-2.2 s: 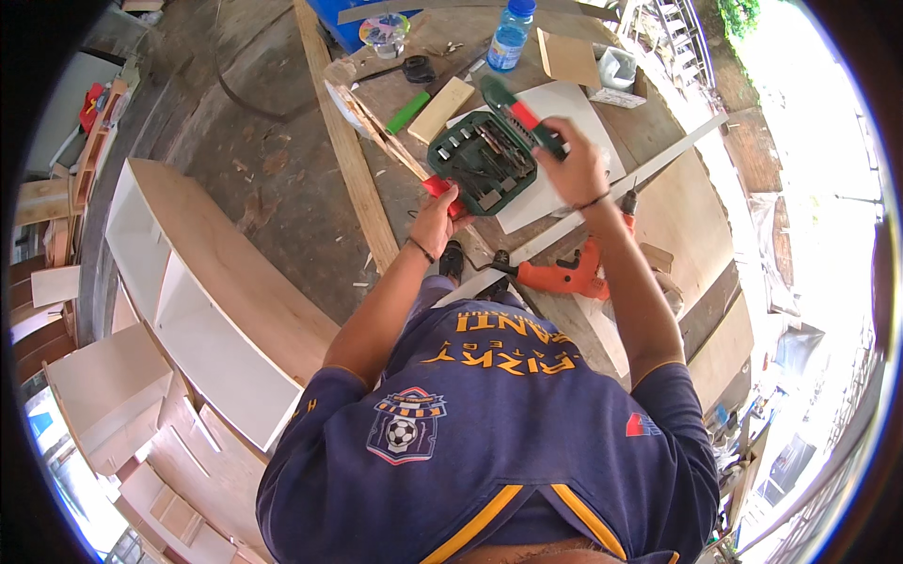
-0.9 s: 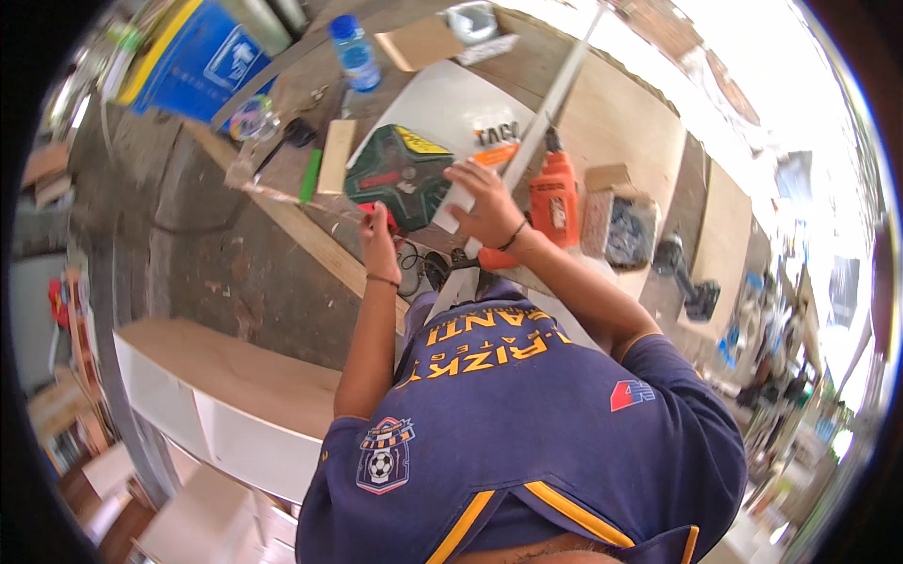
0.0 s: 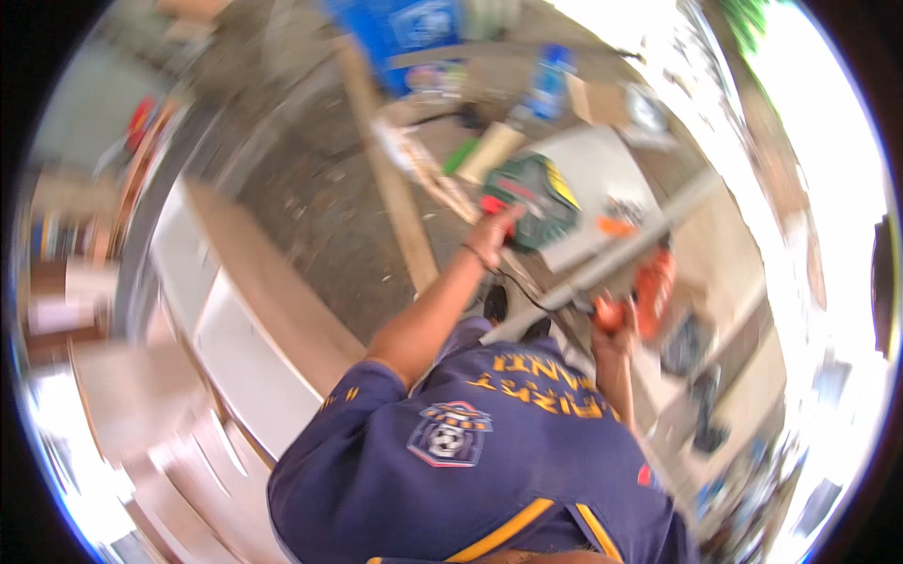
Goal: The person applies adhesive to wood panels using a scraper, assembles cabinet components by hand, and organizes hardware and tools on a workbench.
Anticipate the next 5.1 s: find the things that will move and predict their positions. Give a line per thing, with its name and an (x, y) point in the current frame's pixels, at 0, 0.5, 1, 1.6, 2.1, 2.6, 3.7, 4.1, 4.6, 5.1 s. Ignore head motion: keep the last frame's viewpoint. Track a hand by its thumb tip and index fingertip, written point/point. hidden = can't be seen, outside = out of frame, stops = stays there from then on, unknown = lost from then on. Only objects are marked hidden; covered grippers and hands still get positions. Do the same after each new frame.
green drill bit case: (532, 202) (409, 374) (433, 523) outside outside outside (293, 545) (311, 517) stops
orange corded drill: (649, 292) (648, 262) (431, 397) (382, 547) (329, 558) (297, 536) (273, 512) (274, 498) stops
left hand: (519, 210)/(519, 204) (412, 373)/(406, 353) (448, 523)/(440, 508) outside outside outside (299, 545)/(304, 542) (311, 514)/(320, 512) (299, 516)/(313, 513) (317, 528)/(328, 520)
right hand: (629, 301)/(620, 299) (662, 309)/(650, 295) (446, 399)/(442, 393) outside outside outside (236, 518)/(234, 514) (254, 495)/(251, 491) (263, 499)/(264, 497) (280, 518)/(280, 516)

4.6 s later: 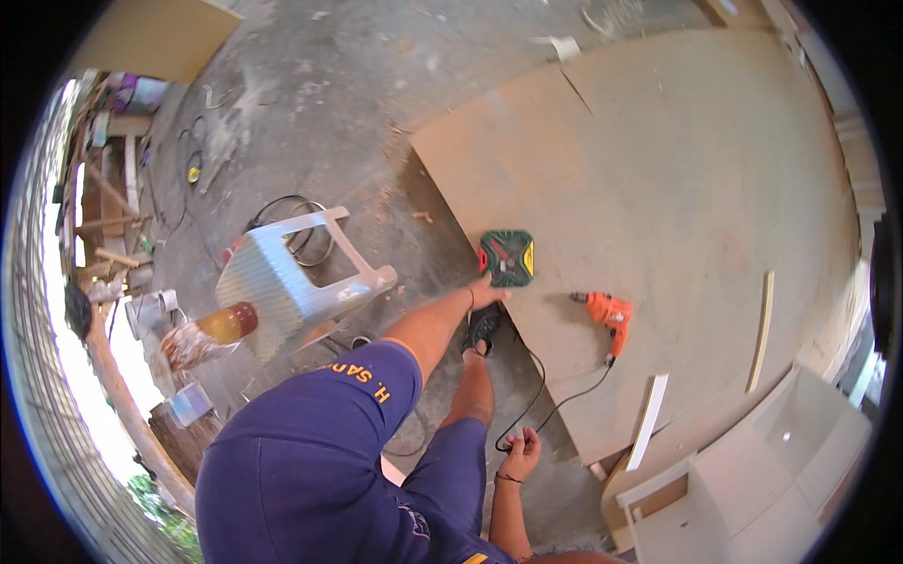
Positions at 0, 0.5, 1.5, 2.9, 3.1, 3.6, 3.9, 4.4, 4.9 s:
long white wood strip: (164, 510) (164, 510) (164, 510) (167, 505) (166, 511) (155, 511) (139, 497) (157, 404) (186, 403)
left hand: (525, 299)/(510, 275) (333, 406)/(332, 397) (236, 463)/(247, 460) (207, 492)/(214, 499) (204, 499)/(211, 503) (196, 516)/(200, 518) (186, 511)/(187, 510) (181, 502)/(183, 500) (206, 521)/(213, 523)
right hand: (524, 435)/(531, 428) (535, 357)/(546, 350) (286, 304)/(292, 301) (161, 458)/(166, 457) (163, 466)/(168, 466) (175, 504)/(181, 501) (165, 489)/(165, 484) (155, 394)/(160, 393) (173, 384)/(182, 383)

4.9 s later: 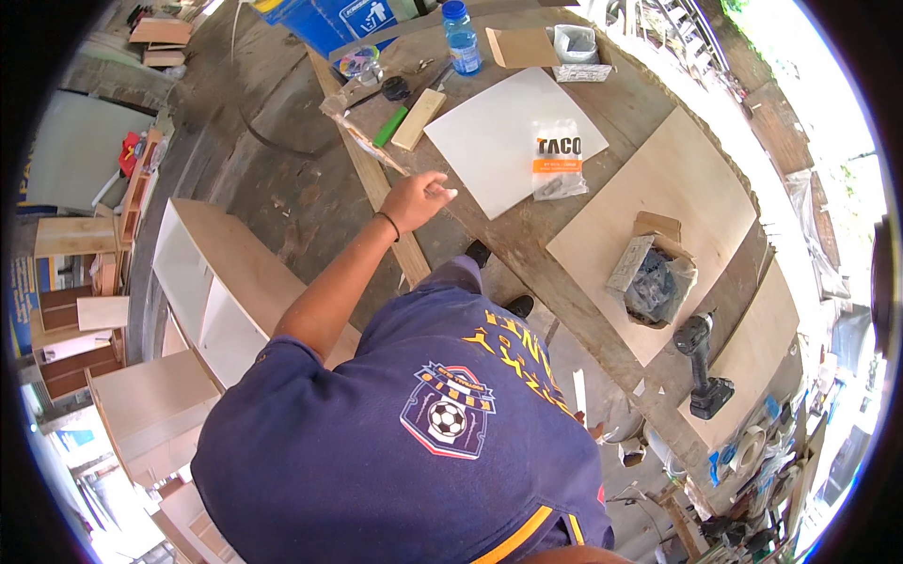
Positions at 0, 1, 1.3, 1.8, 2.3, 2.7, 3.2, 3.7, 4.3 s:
long white wood strip: (580, 395) hidden hidden hidden hidden (554, 391) stops
white square panel: (511, 138) (517, 141) (525, 154) (522, 157) (478, 176) (424, 257) (405, 298) (479, 317) (561, 330)
TACO plastic hardware bag: (557, 159) (557, 159) (557, 159) (582, 169) (598, 168) (569, 161) stops
left hand: (454, 194)/(442, 180) (449, 155)/(443, 136) (457, 186)/(450, 161) (471, 171)/(468, 172) (418, 185)/(431, 184) (363, 276)/(384, 273) (338, 311)/(365, 313) (366, 278)/(382, 297) (355, 191)/(359, 195)
right hand: (600, 422)/(585, 418) (512, 218)/(526, 217) (541, 218)/(569, 213) (570, 192)/(596, 182) (584, 195)/(608, 193) (483, 309)/(479, 282) (457, 345)/(446, 322) (499, 334)/(489, 332) (517, 336)/(511, 331)

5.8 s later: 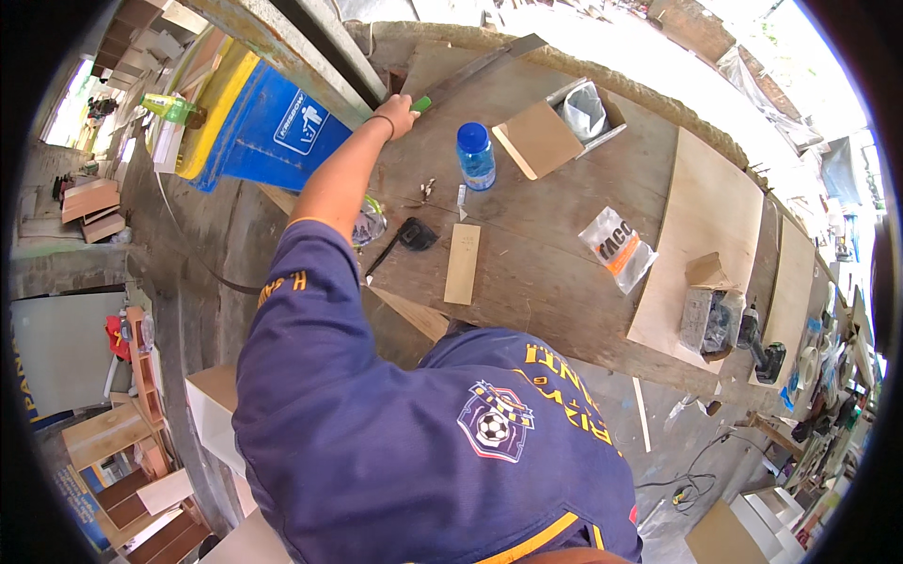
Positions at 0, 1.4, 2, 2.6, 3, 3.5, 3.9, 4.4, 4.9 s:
green utility knife: (419, 106) (403, 117) (403, 117) (403, 117) (403, 117) (403, 117) hidden hidden hidden
black tape measure: (416, 234) (447, 123) (436, 124) (436, 124) (436, 124) (436, 124) hidden hidden hidden
clear plastic cup: (368, 221) (368, 221) (366, 224) (423, 67) (429, 63) (430, 65) hidden hidden hidden
white box with brown flap: (578, 118) (578, 118) (578, 118) (578, 118) (578, 118) (578, 118) (570, 126) (567, 113) (683, 248)
worn cardboard box of screws: (711, 317) (711, 317) (711, 317) (711, 317) (711, 317) (711, 317) (708, 333) (701, 356) (664, 498)
left hand: (417, 111)/(409, 103) (448, 139)/(438, 109) (352, 258)/(378, 201) (412, 89)/(415, 44) (419, 75)/(424, 39) (466, 26)/outside (524, 90)/(519, 86) (532, 88)/(531, 89) (646, 195)/(639, 201)
right hand: (585, 396)/(583, 393) (589, 385)/(588, 382) (592, 376)/(591, 372) (574, 396)/(575, 395) (561, 407)/(562, 405) (668, 411)/(658, 408) (685, 337)/(679, 339) (672, 373)/(671, 367) (626, 496)/(629, 489)

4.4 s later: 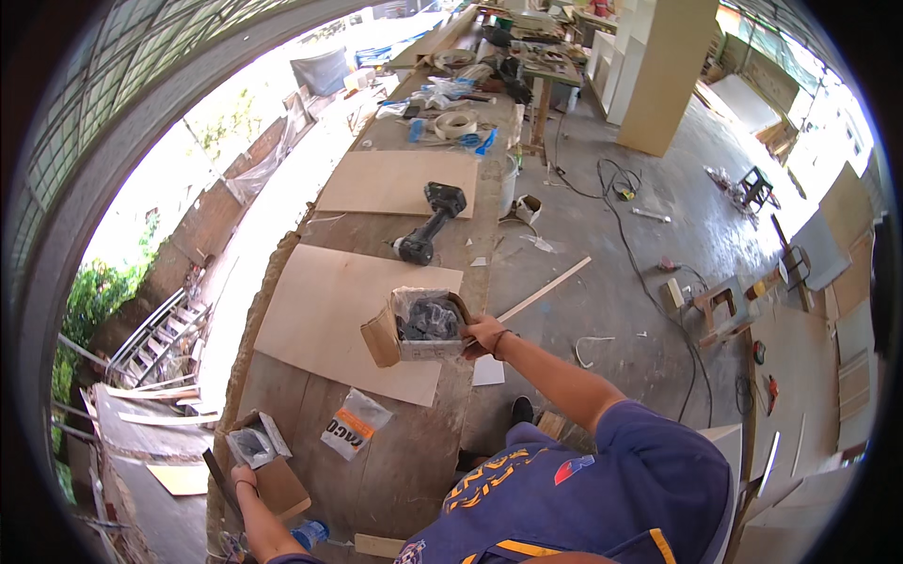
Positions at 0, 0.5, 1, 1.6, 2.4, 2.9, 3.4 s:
white box with brown flap: (258, 446) (323, 385) (504, 270) (533, 168) (516, 135) (508, 87) (473, 45)
worn cardboard box of screws: (426, 323) (588, 295) (661, 272) (672, 199) (594, 72) (516, 31) (484, 57)
left hand: (246, 463)/(248, 462) (296, 409)/(305, 409) (475, 293)/(480, 295) (521, 185)/(523, 191) (516, 158)/(520, 159) (511, 103)/(508, 106) (478, 59)/(479, 64)
right hand: (462, 330)/(459, 329) (605, 321)/(599, 318) (669, 309)/(664, 308) (683, 233)/(680, 234) (608, 92)/(605, 96) (526, 38)/(521, 44) (488, 63)/(485, 67)

